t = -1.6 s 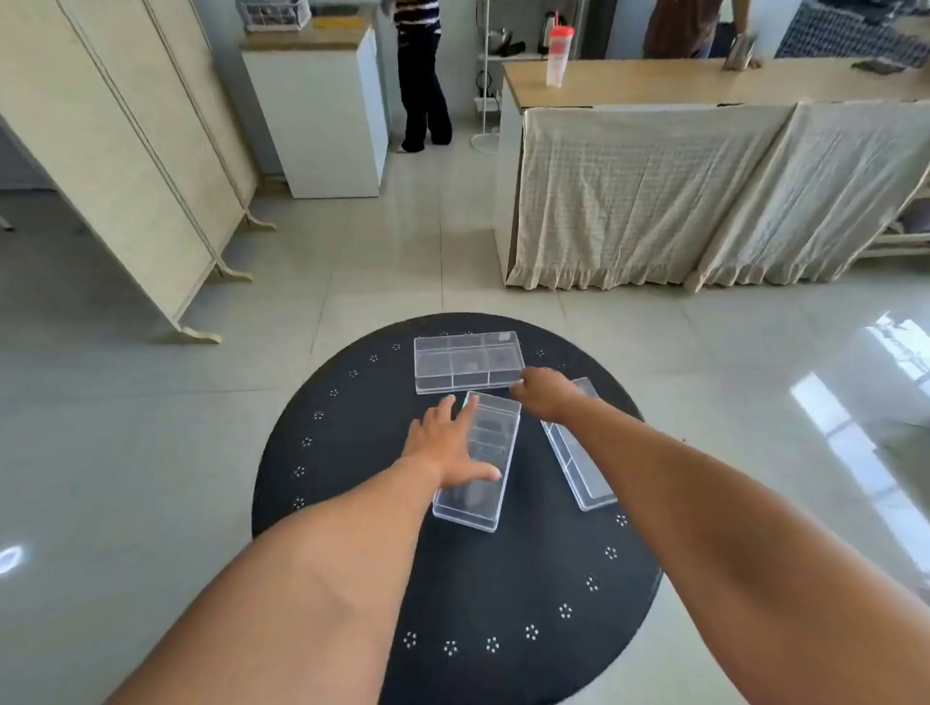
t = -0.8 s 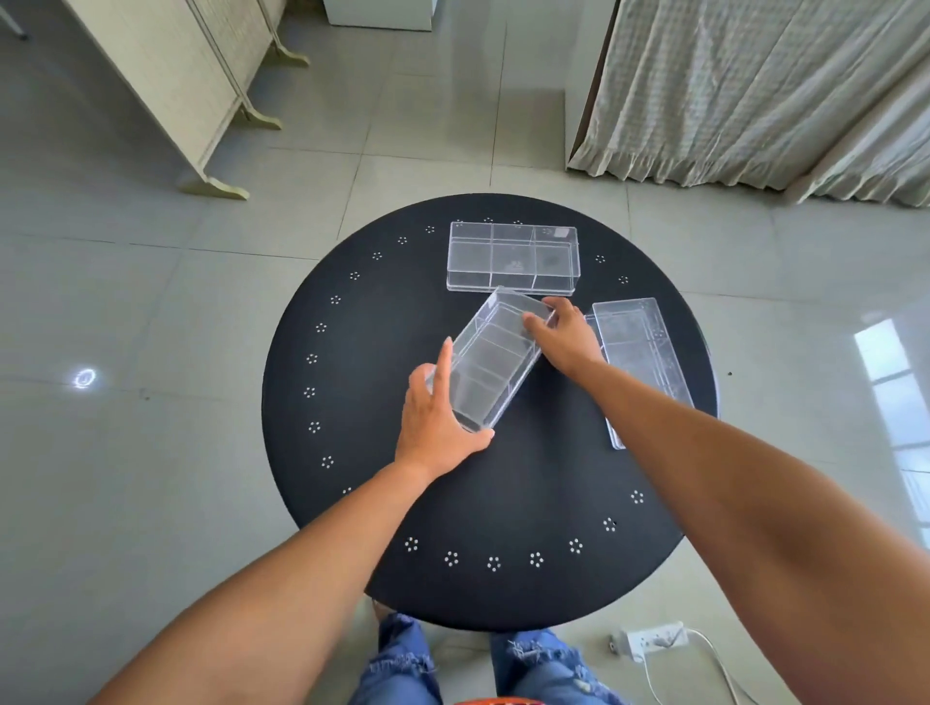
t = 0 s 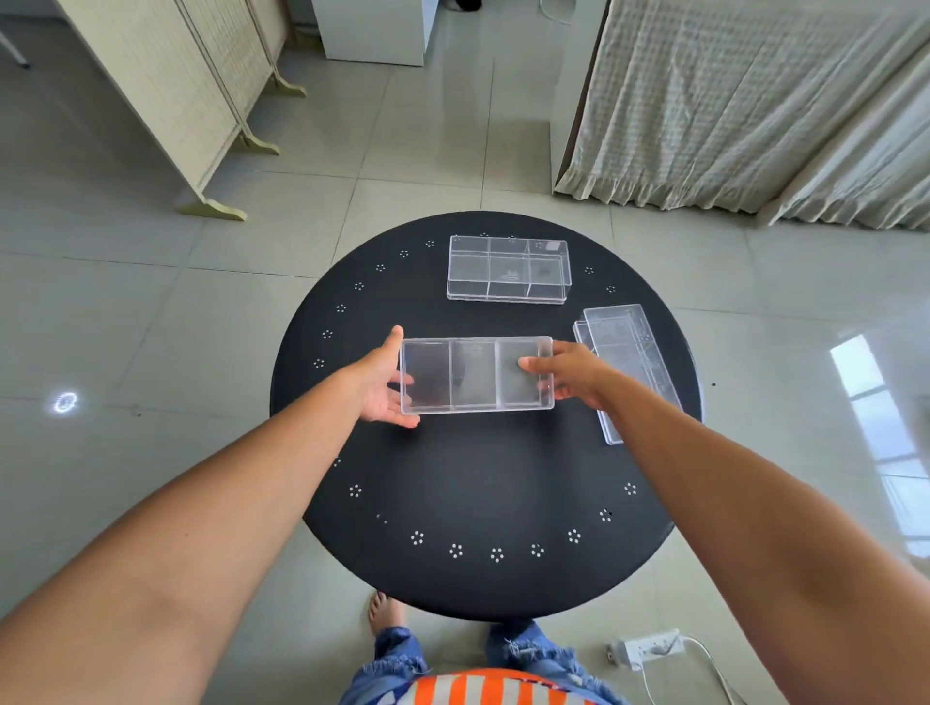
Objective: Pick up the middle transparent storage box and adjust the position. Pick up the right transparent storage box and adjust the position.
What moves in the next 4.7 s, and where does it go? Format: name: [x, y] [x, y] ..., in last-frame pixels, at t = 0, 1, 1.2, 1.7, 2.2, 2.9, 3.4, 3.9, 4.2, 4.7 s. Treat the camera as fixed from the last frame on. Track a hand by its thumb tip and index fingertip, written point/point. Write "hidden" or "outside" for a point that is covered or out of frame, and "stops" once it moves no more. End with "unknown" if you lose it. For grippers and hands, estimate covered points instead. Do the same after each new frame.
clear plastic storage box: [477, 375] [468, 389] [474, 390] [472, 402] stops
clear plastic storage box: [629, 363] [629, 363] [629, 363] [629, 363] [641, 346] [634, 328] [618, 331] [611, 333] stops
left hand: [407, 328]/[417, 382] [425, 379]/[399, 381] [428, 357]/[400, 325] [575, 331]/[568, 303] [615, 295]/[595, 288] [603, 296]/[571, 279] [576, 315]/[572, 311] [549, 302]/[554, 303] [485, 289]/[470, 239] [488, 289]/[448, 254]
right hand: [520, 366]/[522, 361] [519, 372]/[522, 386] [543, 367]/[557, 357] [603, 420]/[685, 381] [644, 396]/[688, 362] [733, 289]/[675, 337] [671, 324]/[675, 350] [677, 308]/[692, 305] [571, 285]/[606, 245] [525, 291]/[565, 252]

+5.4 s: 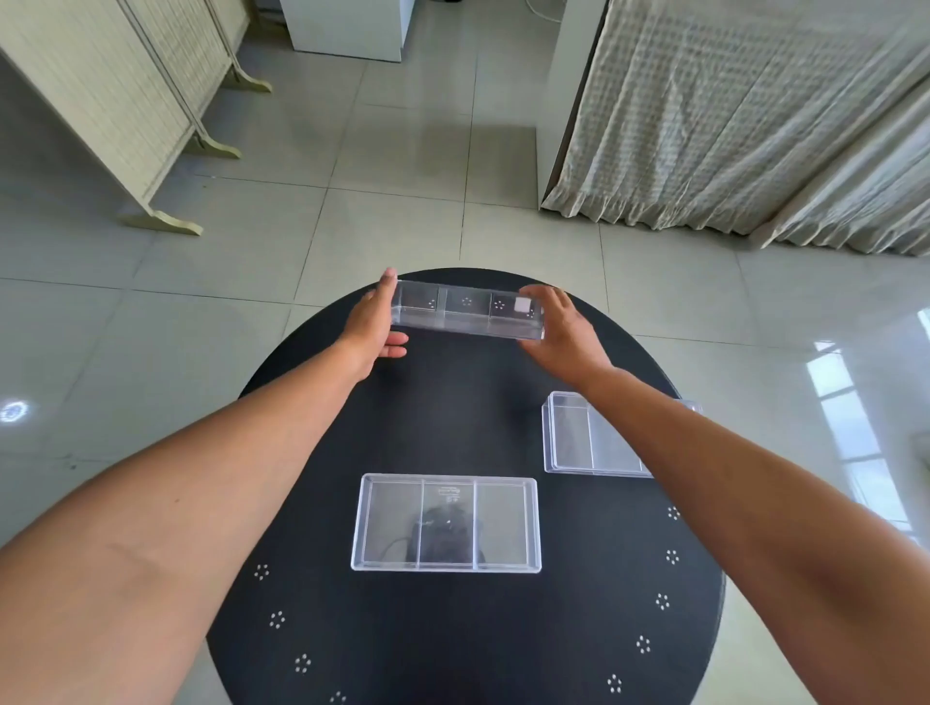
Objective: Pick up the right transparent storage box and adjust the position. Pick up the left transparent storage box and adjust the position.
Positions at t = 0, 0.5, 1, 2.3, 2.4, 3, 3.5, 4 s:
clear plastic storage box: [448, 522] [448, 522] [448, 522] [444, 506] [448, 507] [363, 578] [346, 598] [350, 614]
clear plastic storage box: [466, 310] [458, 315] [467, 328] stops
left hand: [391, 272]/[401, 295] [399, 305]/[404, 316] [411, 325]/[418, 338] [371, 529]/[370, 532] [369, 542]/[382, 547] [254, 645]/[251, 613] [235, 675]/[244, 642] [277, 599]/[277, 547]
right hand: [526, 341]/[524, 294] [515, 289]/[517, 319] [529, 313]/[523, 324] [537, 524]/[543, 538] [525, 543]/[522, 542] [456, 639]/[427, 630] [436, 656]/[413, 648] [508, 574]/[500, 543]

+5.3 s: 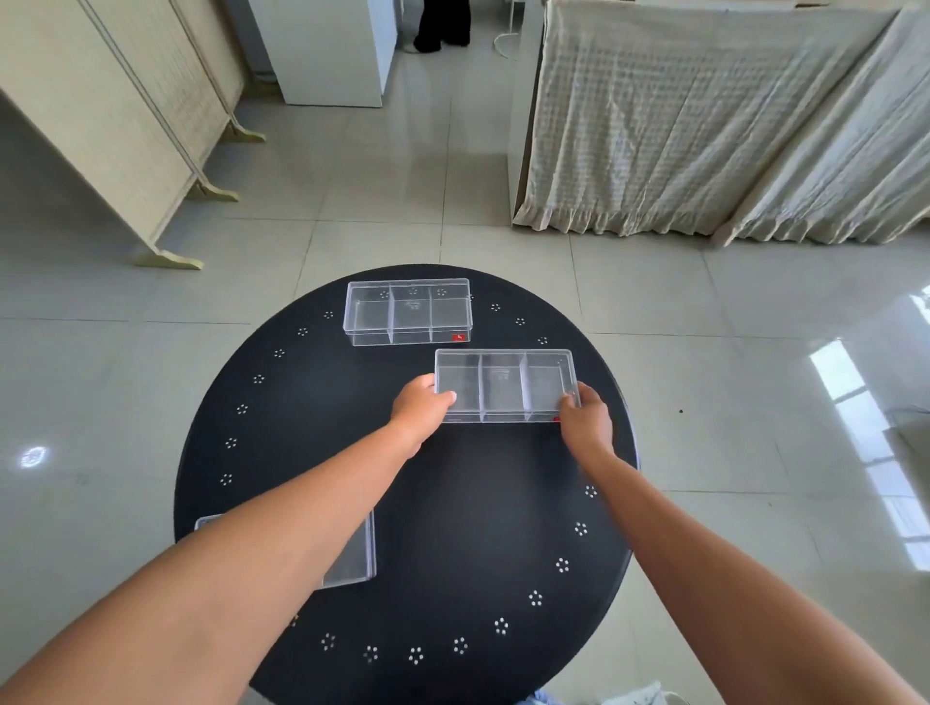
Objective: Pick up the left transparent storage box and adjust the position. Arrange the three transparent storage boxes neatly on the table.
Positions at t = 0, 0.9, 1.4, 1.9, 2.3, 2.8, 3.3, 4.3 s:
clear plastic storage box: [506, 385] [296, 431] [306, 438] [306, 438] [306, 438] [306, 438] [306, 438] [292, 432]
clear plastic storage box: [408, 311] [408, 311] [408, 311] [406, 311] [368, 320] [290, 347] [282, 360] [278, 359]
left hand: [449, 399]/[458, 387] [204, 457]/[211, 440] [238, 364]/[242, 344] [346, 305]/[354, 314] [303, 331]/[313, 330] [222, 366]/[223, 357] [213, 381]/[219, 371] [212, 437]/[216, 434]
right hand: [569, 400]/[561, 386] [353, 441]/[334, 440] [416, 358]/[435, 344] [457, 318]/[476, 312] [419, 330]/[413, 326] [346, 358]/[338, 350] [340, 370]/[336, 361] [344, 414]/[336, 429]

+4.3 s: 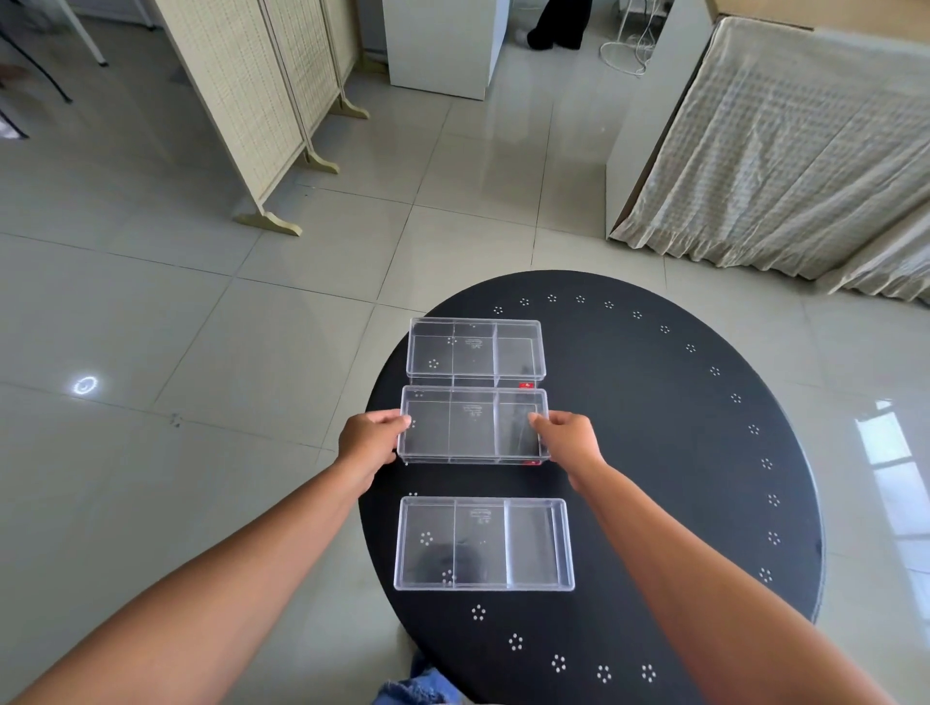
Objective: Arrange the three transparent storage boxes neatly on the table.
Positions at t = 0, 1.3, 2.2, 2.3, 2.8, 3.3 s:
clear plastic storage box: [484, 544] [484, 544] [472, 508] [472, 505] stops
left hand: [406, 418]/[402, 414] [419, 475]/[382, 454] [403, 496]/[396, 477] [402, 493]/[395, 474] [406, 486]/[397, 467] [408, 485]/[398, 467]
right hand: [534, 417]/[531, 431] [524, 462]/[557, 451] [526, 492]/[527, 497] [527, 489]/[528, 494] [530, 480]/[528, 489] [532, 478]/[530, 485]

